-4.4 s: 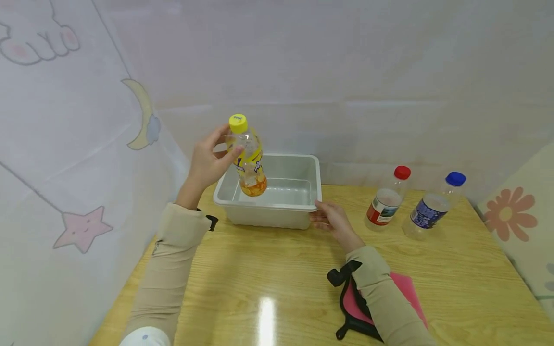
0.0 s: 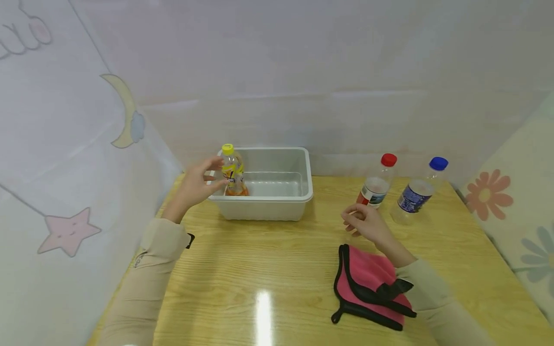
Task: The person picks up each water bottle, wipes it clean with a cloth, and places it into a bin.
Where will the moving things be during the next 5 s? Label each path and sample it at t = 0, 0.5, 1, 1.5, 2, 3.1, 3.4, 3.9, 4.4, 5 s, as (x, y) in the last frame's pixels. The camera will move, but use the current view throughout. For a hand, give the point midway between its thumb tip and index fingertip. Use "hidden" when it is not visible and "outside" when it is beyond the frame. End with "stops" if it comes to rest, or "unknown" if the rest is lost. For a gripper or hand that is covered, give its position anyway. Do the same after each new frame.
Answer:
pink cloth with black trim: (370, 285) (370, 285) (370, 285) (370, 285) (370, 285) (369, 287) (369, 289) (368, 291) (372, 289) (393, 269)
left hand: (231, 170) (240, 184) (258, 196) (323, 201) (363, 186) (383, 177) (385, 176) (387, 178) stops
right hand: (349, 216) (373, 246) (366, 269) (364, 277) (365, 282) (368, 281) (366, 281) (365, 281) (374, 276) (404, 258)

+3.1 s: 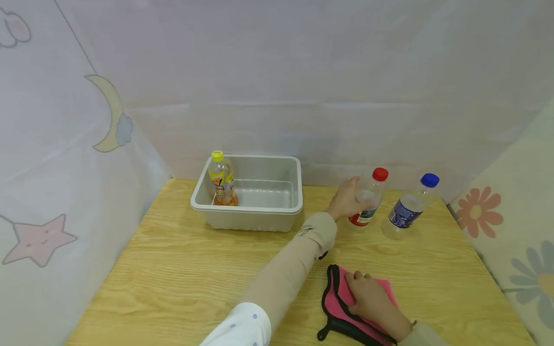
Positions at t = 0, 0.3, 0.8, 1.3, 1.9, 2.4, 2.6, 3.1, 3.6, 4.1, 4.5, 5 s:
red-capped water bottle: (368, 199) (368, 199) (368, 199) (367, 199) (366, 202) (365, 207) (363, 210) (346, 218) (331, 229) (316, 238) (309, 244) (306, 247)
pink cloth with black trim: (357, 305) (357, 306) (356, 309) (360, 307) (382, 288) (389, 277) (390, 275) (388, 269) (384, 266) (371, 263) (361, 264) (350, 262)
left hand: (374, 190) (376, 188) (378, 191) (377, 191) (376, 193) (375, 200) (373, 203) (353, 210) (338, 221) (323, 230) (314, 236) (311, 239)
right hand: (356, 297) (354, 297) (354, 297) (363, 292) (393, 275) (404, 266) (405, 264) (403, 257) (397, 255) (385, 252) (373, 250) (360, 249)

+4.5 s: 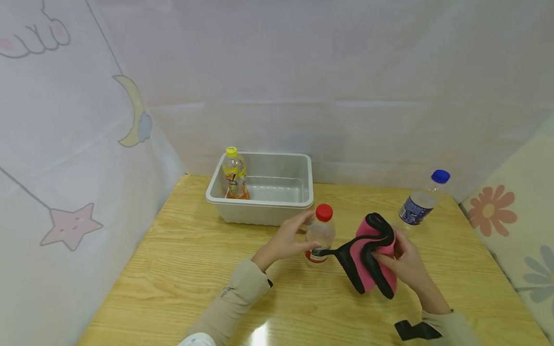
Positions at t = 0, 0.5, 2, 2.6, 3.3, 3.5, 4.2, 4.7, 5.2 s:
pink cloth with black trim: (370, 255) (359, 253) (345, 255) (340, 269) (350, 268) (354, 261) (351, 254) (346, 262) (344, 273)
right hand: (382, 243) (369, 242) (346, 240) (341, 252) (352, 250) (355, 245) (351, 236) (347, 242) (342, 253)

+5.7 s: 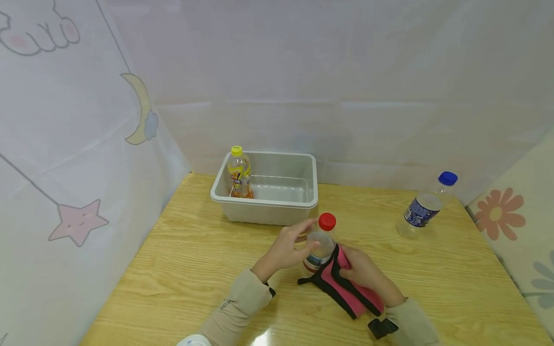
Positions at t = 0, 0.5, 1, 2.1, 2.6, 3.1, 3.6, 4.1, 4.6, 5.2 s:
pink cloth with black trim: (347, 282) (349, 281) (361, 270) (352, 263) (344, 275) (344, 282) (349, 277) (353, 263) (351, 255) (344, 261)
right hand: (344, 260) (347, 260) (362, 249) (350, 242) (344, 253) (343, 259) (349, 256) (357, 244) (352, 234) (345, 238)

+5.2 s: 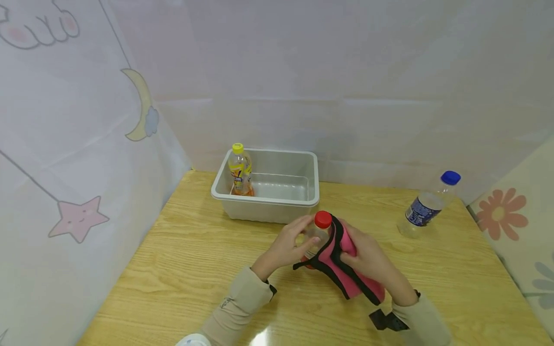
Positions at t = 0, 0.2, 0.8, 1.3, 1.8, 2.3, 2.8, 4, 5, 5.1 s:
pink cloth with black trim: (345, 259) (344, 265) (340, 280) (352, 270) (354, 256) (348, 258) (342, 264) (348, 262) (344, 255) (342, 256)
right hand: (347, 237) (345, 242) (340, 255) (353, 248) (355, 236) (346, 238) (342, 245) (348, 246) (345, 238) (344, 240)

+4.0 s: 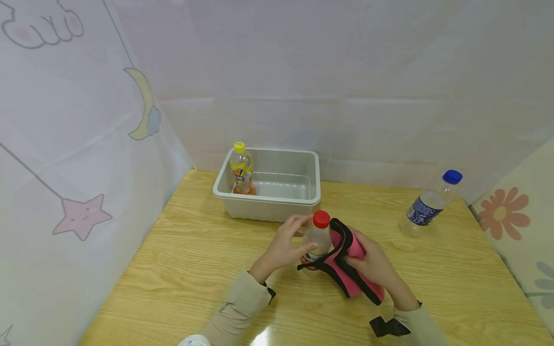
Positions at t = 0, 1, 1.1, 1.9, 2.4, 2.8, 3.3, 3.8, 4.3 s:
red-capped water bottle: (316, 241) (317, 242) (317, 242) (315, 245) (314, 245) (308, 243) (299, 241) (290, 238) (284, 233)
pink cloth with black trim: (350, 260) (346, 253) (343, 255) (339, 272) (369, 274) (377, 282) (370, 295) stops
left hand: (321, 232) (320, 232) (321, 233) (323, 237) (320, 236) (315, 234) (304, 232) (294, 228) (286, 222)
right hand: (350, 244) (346, 237) (345, 238) (340, 252) (365, 255) (376, 262) (360, 274) (347, 226) (330, 203)

